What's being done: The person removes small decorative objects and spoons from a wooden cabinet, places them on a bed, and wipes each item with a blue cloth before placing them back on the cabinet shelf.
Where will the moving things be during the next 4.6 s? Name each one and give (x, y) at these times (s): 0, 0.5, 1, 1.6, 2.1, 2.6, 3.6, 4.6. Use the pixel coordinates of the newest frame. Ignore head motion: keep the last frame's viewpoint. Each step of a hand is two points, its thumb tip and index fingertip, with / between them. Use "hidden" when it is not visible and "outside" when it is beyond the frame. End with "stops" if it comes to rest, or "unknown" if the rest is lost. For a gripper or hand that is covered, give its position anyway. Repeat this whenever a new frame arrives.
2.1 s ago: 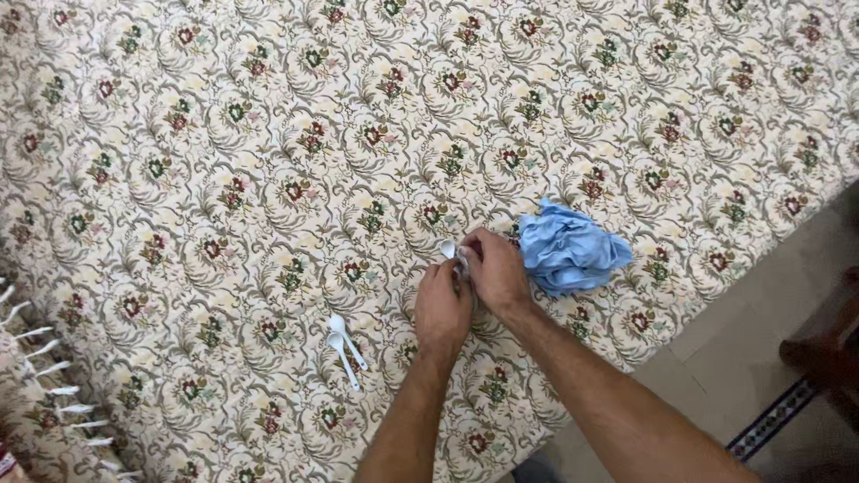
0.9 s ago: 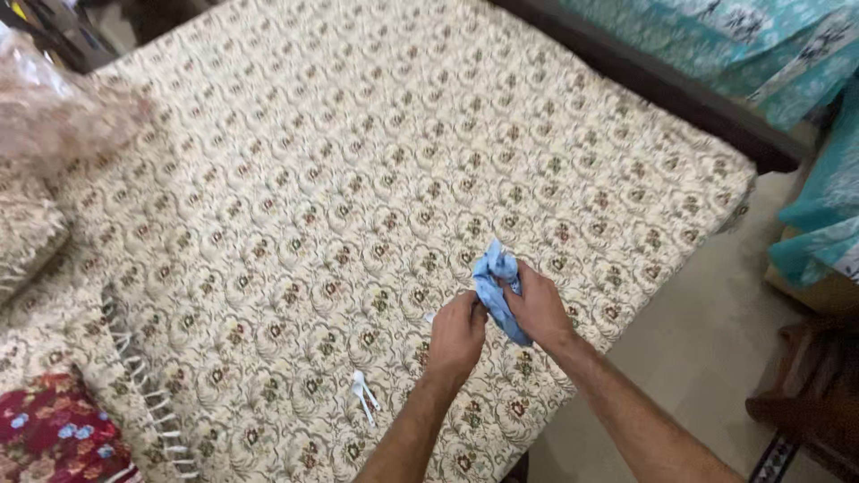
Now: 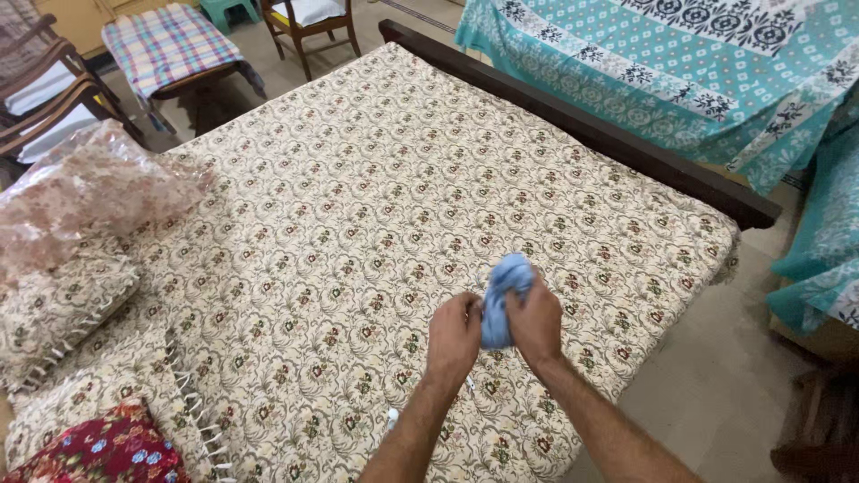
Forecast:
blue cloth: (505, 298) (466, 297) (491, 300) (506, 305) (499, 309) (498, 318) (494, 314) (478, 326)
small white plastic spoon: (482, 293) (472, 288) (461, 283) (487, 295) (483, 308) (464, 322) (474, 308) hidden
left hand: (476, 306)/(480, 306) (453, 316)/(458, 314) (464, 308)/(458, 296) (479, 321)/(479, 308) (476, 325)/(477, 312) (468, 328)/(469, 319) (470, 317)/(469, 311) (456, 306)/(464, 296)
right hand: (507, 289)/(511, 285) (466, 295)/(469, 283) (504, 290)/(499, 286) (528, 279)/(496, 295) (499, 287)/(492, 298) (483, 310)/(485, 304) (496, 288)/(495, 299) (476, 329)/(470, 311)

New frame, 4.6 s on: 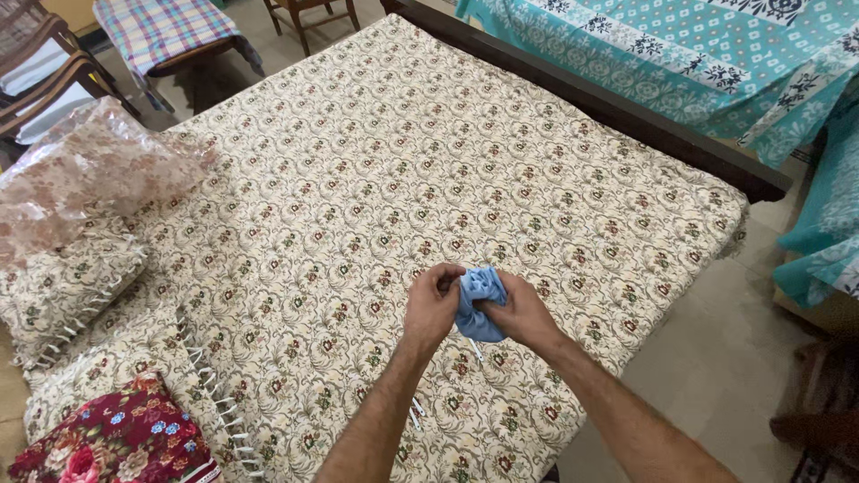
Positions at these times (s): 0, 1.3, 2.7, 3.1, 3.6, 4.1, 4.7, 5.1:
blue cloth: (479, 302) (520, 312) (497, 301) (507, 285) (478, 287) (495, 289) (491, 266) (485, 272)
small white plastic spoon: (476, 350) (476, 350) hidden (473, 290) (470, 291) (467, 293) (455, 255) (459, 253)
left hand: (458, 282)/(465, 273) (504, 296)/(503, 292) (483, 310)/(480, 309) (469, 311)/(461, 308) (474, 318)/(470, 312) (468, 306)/(463, 299) (453, 289)/(448, 282) (468, 299)/(468, 290)
right hand: (477, 304)/(471, 287) (520, 302)/(514, 301) (490, 291)/(487, 289) (508, 267)/(513, 261) (470, 285)/(480, 281) (484, 285)/(479, 285) (489, 262)/(485, 253) (476, 263)/(469, 282)

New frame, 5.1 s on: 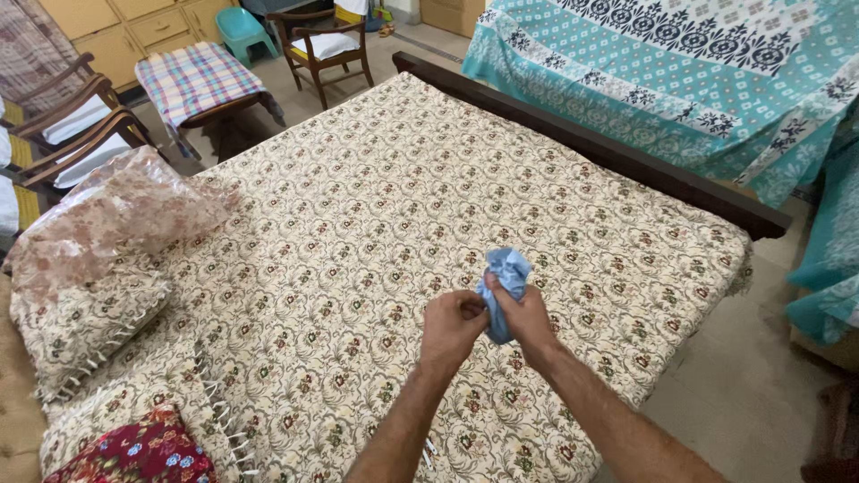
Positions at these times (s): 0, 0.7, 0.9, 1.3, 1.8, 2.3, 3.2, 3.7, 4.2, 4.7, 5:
blue cloth: (502, 290) (506, 290) (500, 292) (505, 287) (511, 306) (498, 303) (509, 311) (519, 299) (534, 348) (538, 342) (534, 333)
small white plastic spoon: (475, 276) (483, 272) (475, 271) (471, 270) (471, 285) hidden hidden (496, 287) (504, 315) (524, 331) (522, 321)
left hand: (487, 316)/(486, 307) (482, 301)/(484, 291) (471, 298)/(470, 288) (465, 283)/(478, 287) (464, 285)/(471, 285) (477, 304)/(479, 297) (486, 304)/(485, 302) (488, 297)/(487, 293) (500, 318)/(503, 326) (516, 327)/(517, 327) (517, 325)/(514, 319)
right hand: (493, 281)/(487, 300) (495, 290)/(487, 292) (487, 303)/(482, 294) (493, 290)/(482, 297) (501, 314)/(527, 268) (483, 292)/(486, 293) (499, 296)/(497, 302) (528, 280)/(511, 278) (527, 331)/(523, 341) (524, 331)/(528, 339) (523, 327)/(529, 332)

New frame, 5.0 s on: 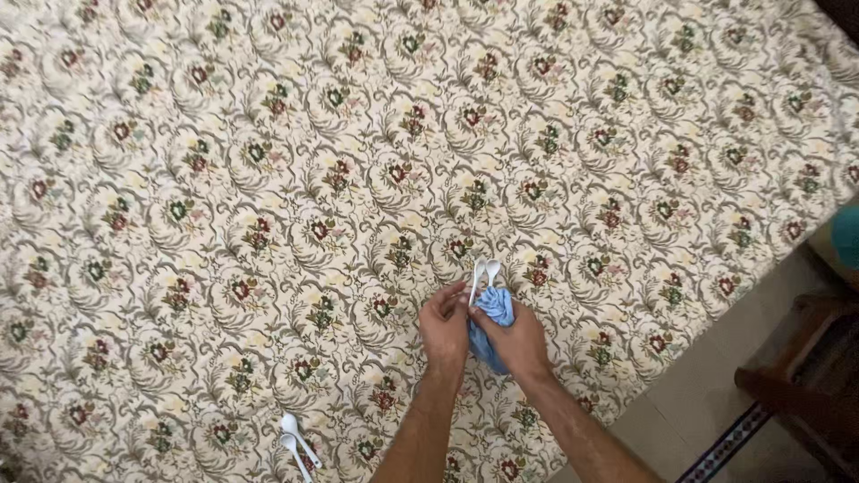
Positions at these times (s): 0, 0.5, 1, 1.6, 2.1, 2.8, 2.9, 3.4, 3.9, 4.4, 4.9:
blue cloth: (490, 323) (474, 349) (350, 430) (300, 449) outside outside outside outside outside outside outside
small white plastic spoon: (295, 455) (295, 455) (305, 423) hidden hidden outside outside outside outside outside hidden
left hand: (465, 299)/(463, 286) (440, 342)/(437, 329) (286, 449)/(258, 451) (275, 445)/(273, 429) outside outside outside outside outside outside outside
right hand: (474, 313)/(483, 313) (460, 334)/(474, 333) (340, 426)/(354, 414) (279, 459)/(296, 408) outside outside outside outside outside outside outside

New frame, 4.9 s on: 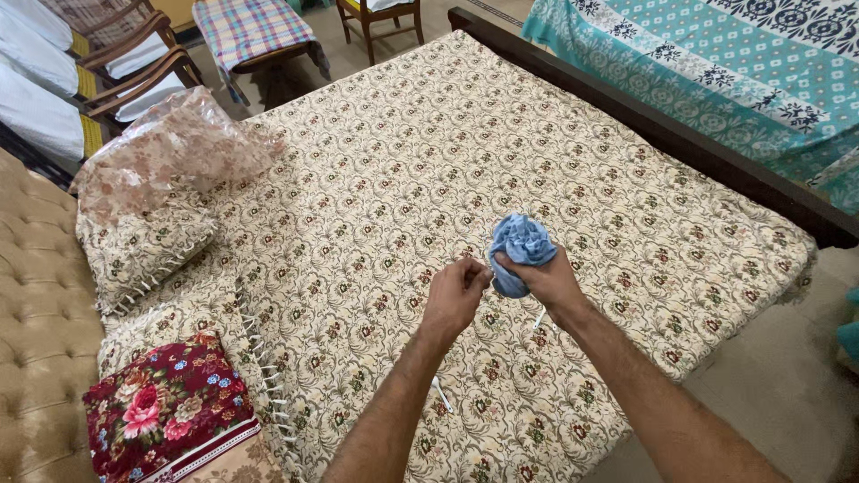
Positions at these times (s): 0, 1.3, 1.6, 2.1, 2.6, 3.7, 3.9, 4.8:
blue cloth: (518, 252) (543, 315) (532, 321) (537, 324) (479, 350) (467, 313) (466, 300) (499, 250)
small white plastic spoon: (442, 393) (442, 393) (442, 393) (442, 393) hidden (462, 334) (464, 321) (480, 232)
left hand: (485, 273)/(485, 279) (518, 304)/(516, 303) (516, 310)/(516, 305) (514, 307)/(514, 300) (448, 359)/(443, 356) (456, 336)/(454, 330) (458, 326)/(460, 320) (467, 252)/(466, 241)
right hand: (502, 262)/(503, 251) (535, 311)/(540, 309) (527, 320)/(524, 321) (528, 324)/(527, 325) (471, 356)/(473, 352) (469, 323)/(472, 311) (469, 311)/(466, 293) (494, 239)/(488, 234)

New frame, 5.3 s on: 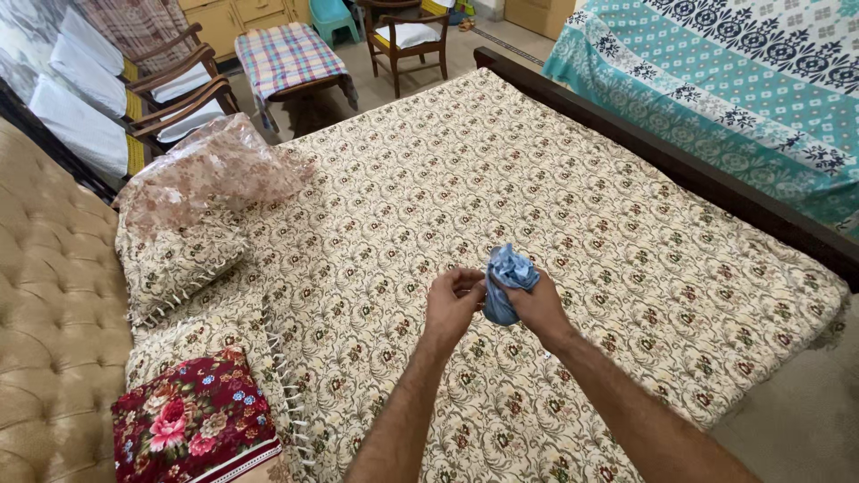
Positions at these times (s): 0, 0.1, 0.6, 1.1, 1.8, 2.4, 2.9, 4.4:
blue cloth: (507, 282) (513, 281) (490, 290) (509, 300) (506, 293) (513, 301) (528, 299) (512, 313)
small white plastic spoon: (490, 251) (488, 250) (478, 248) (485, 261) (491, 265) (493, 302) (484, 293) (476, 296)
left hand: (480, 285)/(480, 276) (483, 295)/(486, 283) (476, 285)/(476, 277) (489, 292)/(486, 283) (493, 299)/(489, 292) (487, 315)/(491, 308) (472, 309)/(475, 302) (474, 305)/(472, 292)
right hand: (501, 283)/(496, 276) (501, 283)/(499, 277) (488, 306)/(496, 268) (505, 283)/(510, 279) (500, 286)/(504, 282) (511, 289)/(512, 282) (527, 291)/(533, 279) (506, 295)/(504, 292)

